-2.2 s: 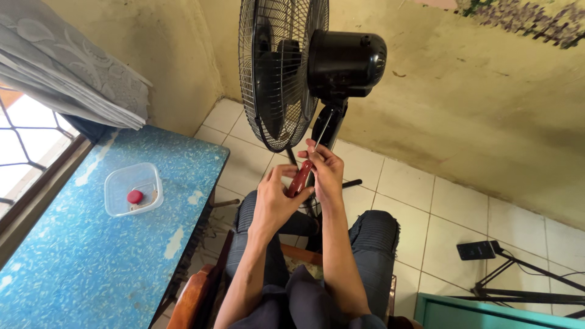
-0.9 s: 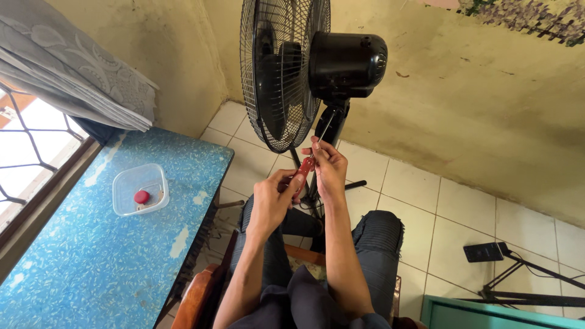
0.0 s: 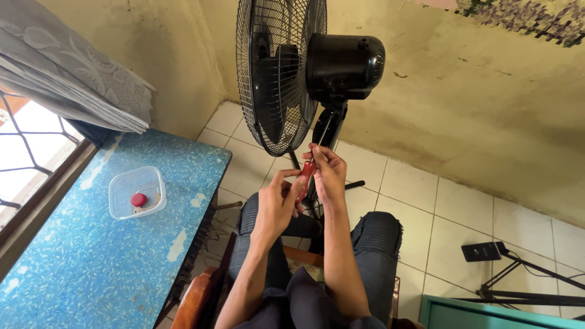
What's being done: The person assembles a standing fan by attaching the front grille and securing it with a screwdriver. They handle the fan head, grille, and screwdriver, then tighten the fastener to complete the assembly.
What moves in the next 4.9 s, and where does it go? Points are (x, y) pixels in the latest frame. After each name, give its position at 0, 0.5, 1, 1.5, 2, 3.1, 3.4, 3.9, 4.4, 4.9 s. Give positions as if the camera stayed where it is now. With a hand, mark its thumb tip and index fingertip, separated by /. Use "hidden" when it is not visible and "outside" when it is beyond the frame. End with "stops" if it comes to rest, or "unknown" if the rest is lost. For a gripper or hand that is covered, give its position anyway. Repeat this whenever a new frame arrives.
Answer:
left hand: (304, 180)/(298, 173) (295, 178)/(294, 174) (295, 176)/(290, 174) (300, 179)/(297, 176) (301, 183)/(296, 172) (295, 179)/(293, 170) (302, 182)/(294, 165) (305, 183)/(292, 168) (304, 183)/(288, 163) (304, 187)/(291, 169)

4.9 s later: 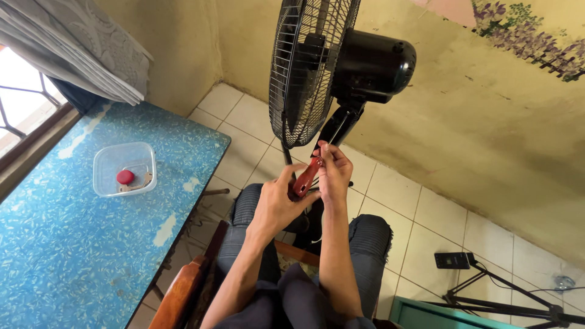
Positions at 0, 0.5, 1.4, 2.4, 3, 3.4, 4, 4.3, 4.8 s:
right hand: (326, 147)/(320, 145) (325, 147)/(320, 145) (328, 145)/(319, 139) (329, 148)/(316, 150) (327, 148)/(313, 151) (328, 148)/(314, 149) (329, 149)/(313, 150) (329, 152)/(313, 153) (328, 153)/(314, 159)

